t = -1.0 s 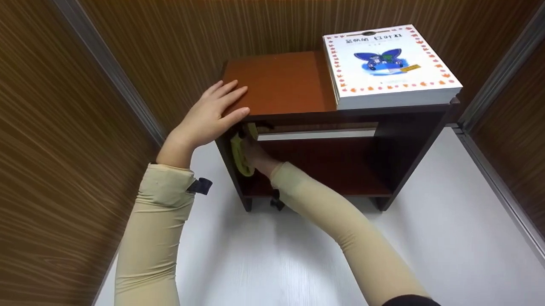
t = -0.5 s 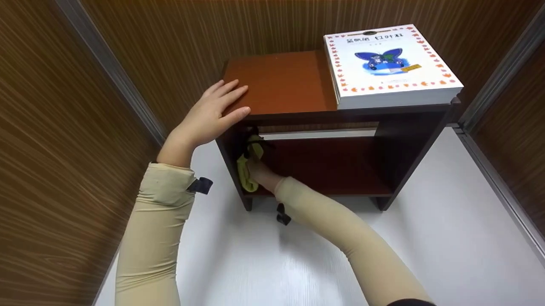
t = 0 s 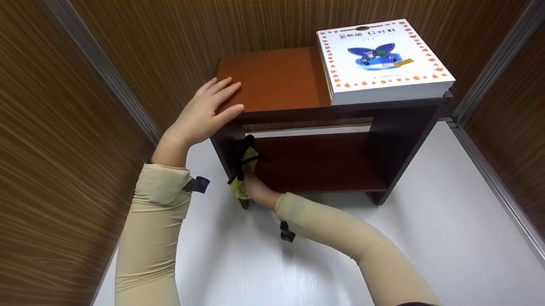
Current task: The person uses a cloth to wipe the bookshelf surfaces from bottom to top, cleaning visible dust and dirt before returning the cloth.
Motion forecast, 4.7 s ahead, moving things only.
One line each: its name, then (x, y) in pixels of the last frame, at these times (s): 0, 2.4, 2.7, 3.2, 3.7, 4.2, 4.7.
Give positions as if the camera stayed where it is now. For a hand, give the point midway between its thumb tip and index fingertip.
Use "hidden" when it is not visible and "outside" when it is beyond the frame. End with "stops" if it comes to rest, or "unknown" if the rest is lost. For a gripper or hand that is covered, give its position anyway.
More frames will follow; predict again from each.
yellow-green cloth with black trim: (244, 170) (243, 170) (230, 165) (221, 141) (243, 151) (243, 160) (222, 142)
right hand: (245, 175) (242, 166) (235, 161) (226, 120) (246, 133) (243, 151) (227, 126)

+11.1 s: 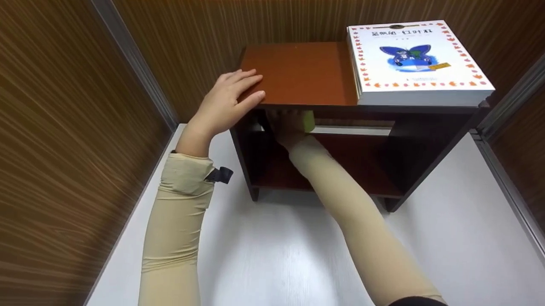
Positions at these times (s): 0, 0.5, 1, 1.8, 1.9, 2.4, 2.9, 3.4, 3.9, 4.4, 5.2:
yellow-green cloth with black trim: (290, 122) (330, 123) (372, 125) (329, 125) (318, 124) (301, 123) (296, 122) (290, 121) (335, 123) (364, 125) (371, 125)
right hand: (274, 111) (315, 116) (362, 119) (320, 116) (307, 115) (285, 117) unknown

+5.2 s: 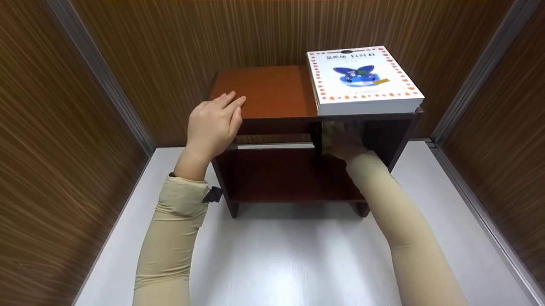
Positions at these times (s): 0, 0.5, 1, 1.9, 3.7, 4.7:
yellow-green cloth with black trim: (336, 137) (307, 136) (292, 136) (273, 137) hidden (340, 138)
right hand: (326, 135) (295, 134) (280, 129) (260, 130) unknown

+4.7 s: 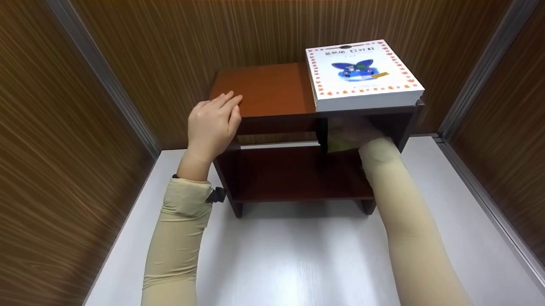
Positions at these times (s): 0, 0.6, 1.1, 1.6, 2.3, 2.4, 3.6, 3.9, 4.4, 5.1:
yellow-green cloth with black trim: (342, 134) (344, 134) (343, 133) (335, 133) (329, 133) (328, 133) (279, 134) (278, 134) (278, 134) (269, 134)
right hand: (328, 119) (330, 122) (338, 128) (326, 120) (320, 122) (320, 120) (270, 128) (266, 130) (267, 131) (257, 129)

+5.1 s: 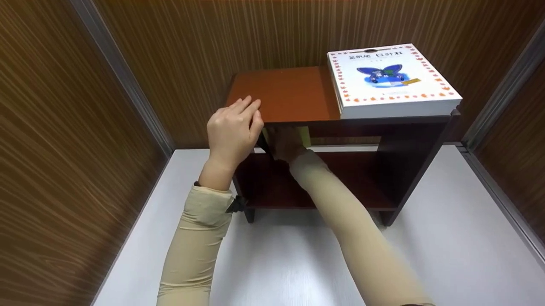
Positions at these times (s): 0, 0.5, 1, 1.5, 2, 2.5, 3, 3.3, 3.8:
yellow-green cloth with black trim: (285, 139) (282, 140) (331, 140) (363, 138) (340, 137) (288, 140) (308, 138) (321, 136) (315, 165)
right hand: (272, 134) (271, 137) (316, 134) (359, 130) (335, 130) (277, 119) unknown

